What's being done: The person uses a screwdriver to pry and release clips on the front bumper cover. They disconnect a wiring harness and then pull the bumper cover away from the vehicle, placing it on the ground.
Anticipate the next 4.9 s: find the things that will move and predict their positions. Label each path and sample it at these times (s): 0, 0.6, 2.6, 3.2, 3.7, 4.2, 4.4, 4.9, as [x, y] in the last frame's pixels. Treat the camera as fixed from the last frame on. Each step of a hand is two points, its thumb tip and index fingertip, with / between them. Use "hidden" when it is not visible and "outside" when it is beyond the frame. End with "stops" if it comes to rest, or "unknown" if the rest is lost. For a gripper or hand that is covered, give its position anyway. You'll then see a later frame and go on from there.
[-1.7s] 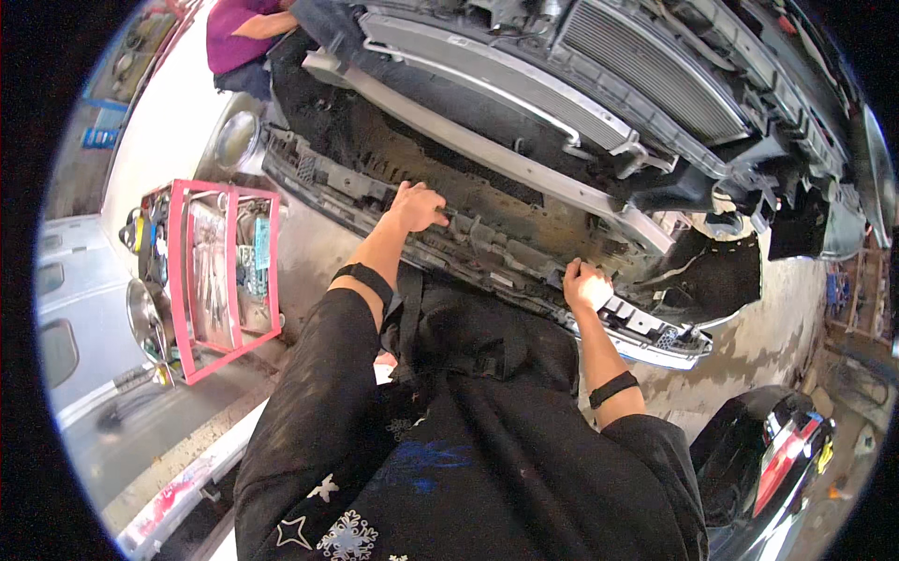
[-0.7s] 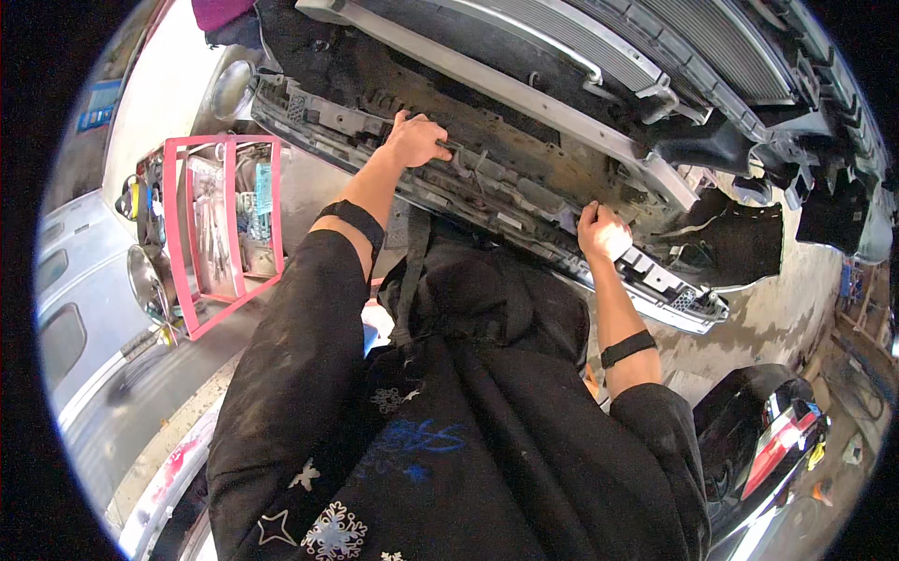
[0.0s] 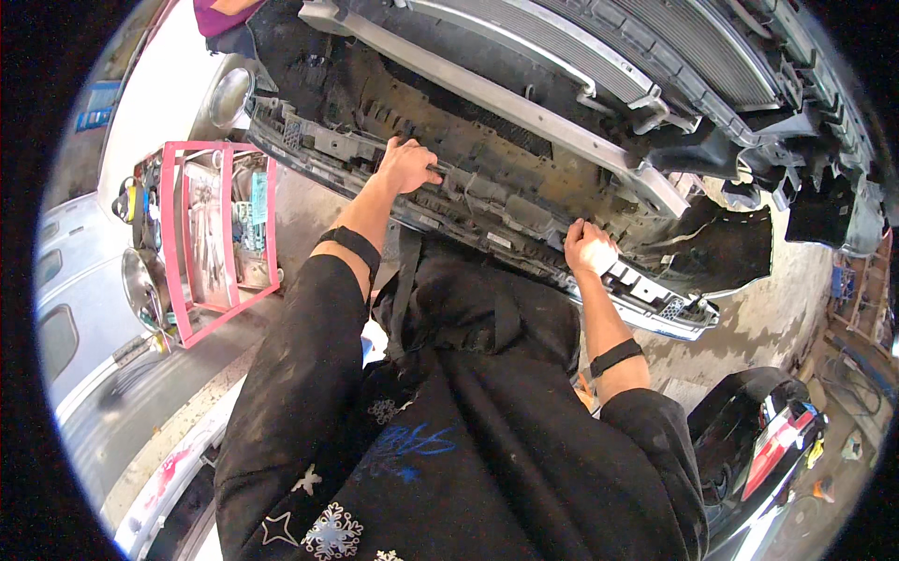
black front bumper cover with grille: [494, 203] [491, 204] [478, 190] [444, 190] [440, 200] [472, 216] [468, 203] [498, 214]
left hand: [438, 182]/[429, 168] [436, 189]/[424, 177] [462, 194]/[447, 178] [413, 180]/[398, 170] [415, 191]/[395, 191] [448, 231]/[430, 225] [447, 237]/[427, 231] [493, 187]/[484, 184]
right hand: [581, 220]/[582, 234] [576, 226]/[576, 237] [531, 191]/[536, 199] [482, 220]/[505, 221] [478, 216]/[489, 227] [484, 249]/[493, 261] [477, 246]/[491, 259] [522, 217]/[532, 224]

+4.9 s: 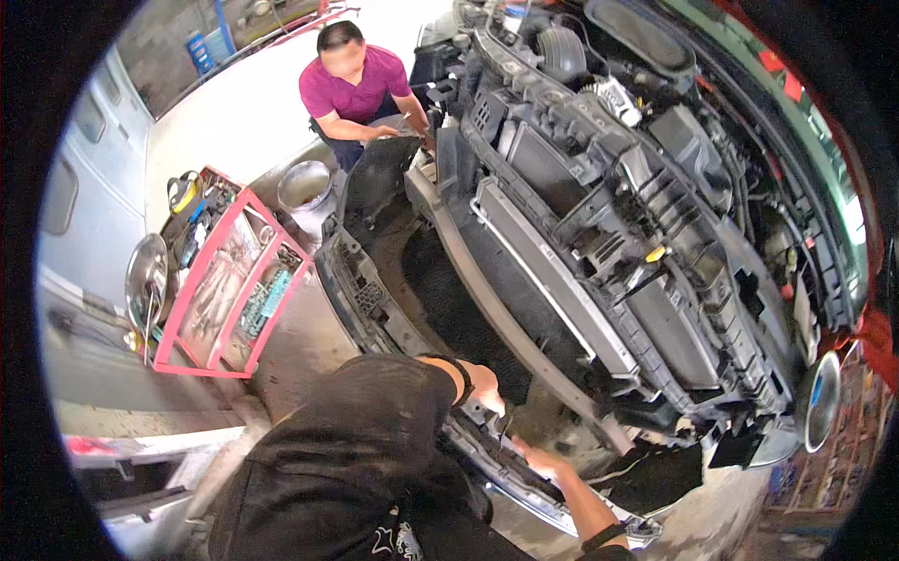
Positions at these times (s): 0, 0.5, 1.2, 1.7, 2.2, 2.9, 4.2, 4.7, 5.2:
black front bumper cover with grille: [494, 432] [497, 462] [497, 521] [509, 558] outside outside outside outside outside
left hand: [501, 415]/[490, 406] [507, 455]/[496, 444] [506, 514]/[496, 495] [510, 560]/[498, 538] outside/[526, 560] outside outside outside outside
right hand: [514, 441]/[513, 444] [515, 482]/[512, 485] [516, 539]/[525, 527] outside outside outside outside outside outside

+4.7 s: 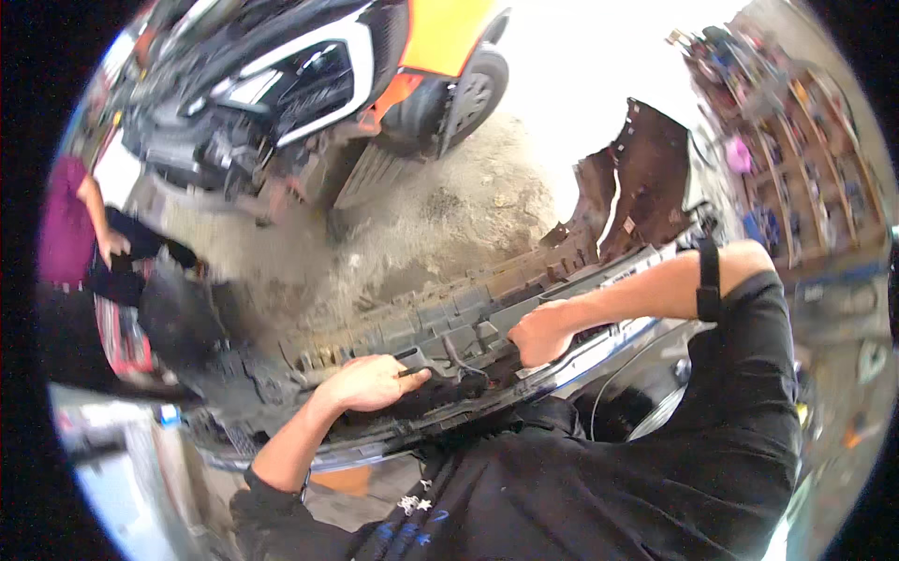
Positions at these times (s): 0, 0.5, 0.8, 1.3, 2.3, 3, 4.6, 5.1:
black front bumper cover with grille: [457, 344] [506, 332] [525, 347] [522, 367] [598, 338] [623, 361] [562, 242] [570, 243]
left hand: [430, 376]/[402, 391] [502, 349]/[466, 358] [523, 351]/[482, 364] [525, 377]/[485, 382] [610, 353]/[568, 364] [628, 371]/[586, 377] [557, 239]/[530, 249] [579, 228]/[563, 227]
right hand: [535, 360]/[541, 352] [571, 333]/[575, 314] [585, 331]/[577, 317] [581, 341]/[568, 326] [639, 327]/[624, 314] [660, 349]/[648, 336] [609, 247]/[597, 245] [620, 235]/[604, 230]

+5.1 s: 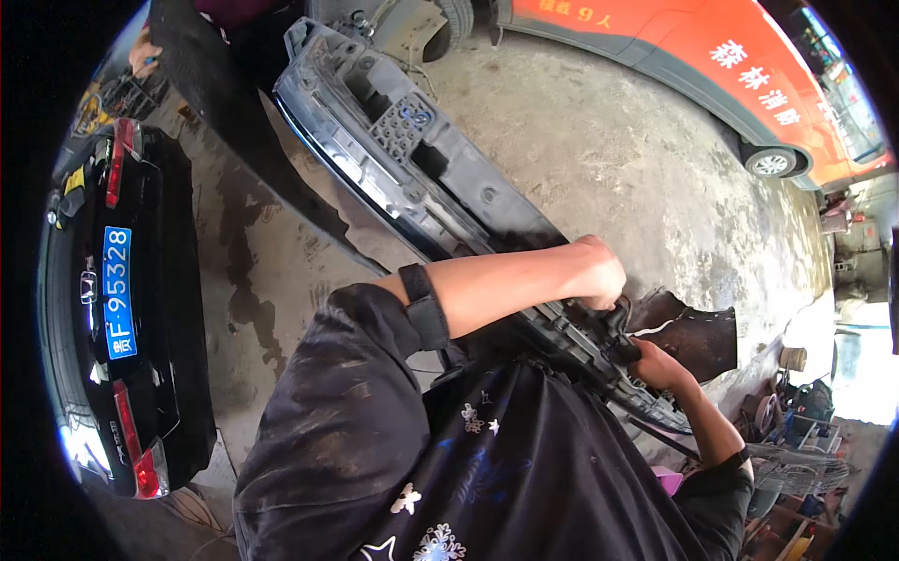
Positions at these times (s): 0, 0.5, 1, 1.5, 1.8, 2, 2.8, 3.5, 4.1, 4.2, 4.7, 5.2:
black front bumper cover with grille: [583, 320] [658, 340] [676, 357] [682, 357] [705, 345] [696, 349] [627, 350] [455, 322] [427, 305] [431, 307] [418, 309] [388, 320]
left hand: [605, 307]/[593, 294] [686, 333]/[673, 322] [701, 351]/[691, 338] [699, 351]/[690, 340] [724, 341]/[709, 327] [717, 347]/[702, 331] [639, 346]/[623, 329] [432, 299]/[428, 292] [387, 299]/[379, 292] [385, 302]/[376, 294] [362, 301]/[362, 296] [327, 310]/[329, 304]
right hand: [629, 367]/[621, 350] [692, 373]/[681, 362] [695, 389]/[689, 381] [704, 401]/[699, 392] [729, 403]/[719, 387] [720, 404]/[711, 388] [685, 386]/[672, 367] [527, 374]/[526, 366] [458, 361]/[472, 366] [452, 364]/[463, 365] [436, 376]/[445, 375] [376, 371]/[388, 368]

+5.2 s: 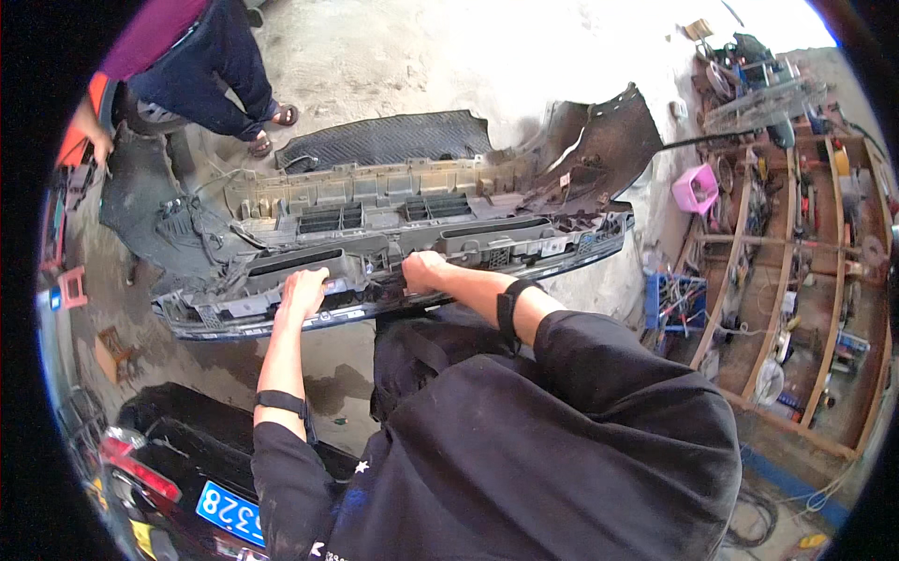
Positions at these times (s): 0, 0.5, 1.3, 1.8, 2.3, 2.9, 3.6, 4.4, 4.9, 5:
black front bumper cover with grille: [377, 238] [380, 260] [385, 268] [390, 284] [390, 301] [384, 286] [386, 304] [390, 312] stops
left hand: [325, 285]/[322, 280] [313, 338]/[310, 331] [318, 372]/[328, 365] [331, 394]/[338, 388] [335, 397]/[338, 393] [340, 398]/[341, 393] [339, 401]/[344, 397] stops
right hand: [411, 289]/[417, 279] [388, 333]/[392, 320] [401, 370]/[394, 350] [398, 375]/[397, 363] [404, 383]/[397, 366] [402, 382]/[401, 370] [405, 388]/[405, 376] stops

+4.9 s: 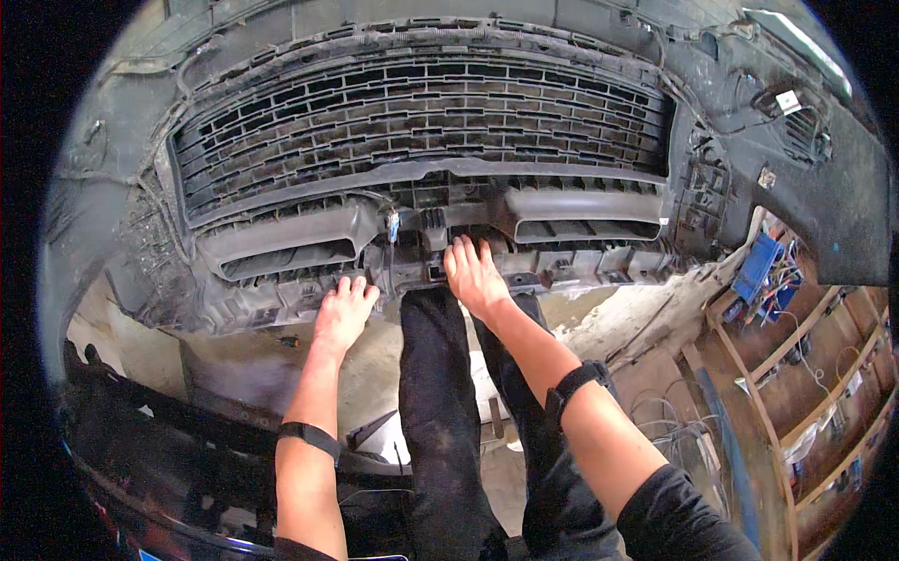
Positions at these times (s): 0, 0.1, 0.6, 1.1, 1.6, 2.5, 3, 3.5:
black front bumper cover with grille: [421, 112] [425, 109] [404, 30] [402, 33] [420, 42] [423, 26] [431, 14] [441, 38]
left hand: [358, 306]/[365, 293] [358, 301]/[367, 288] [351, 284]/[353, 271] [278, 271]/[298, 268] [264, 275]/[277, 238] [287, 232]/[304, 201] [300, 225]/[317, 195] [311, 212]/[318, 190]
right hand: [452, 271]/[451, 245] [454, 267]/[452, 241] [463, 263]/[451, 225] [589, 219]/[569, 229] [633, 243]/[593, 215] unknown

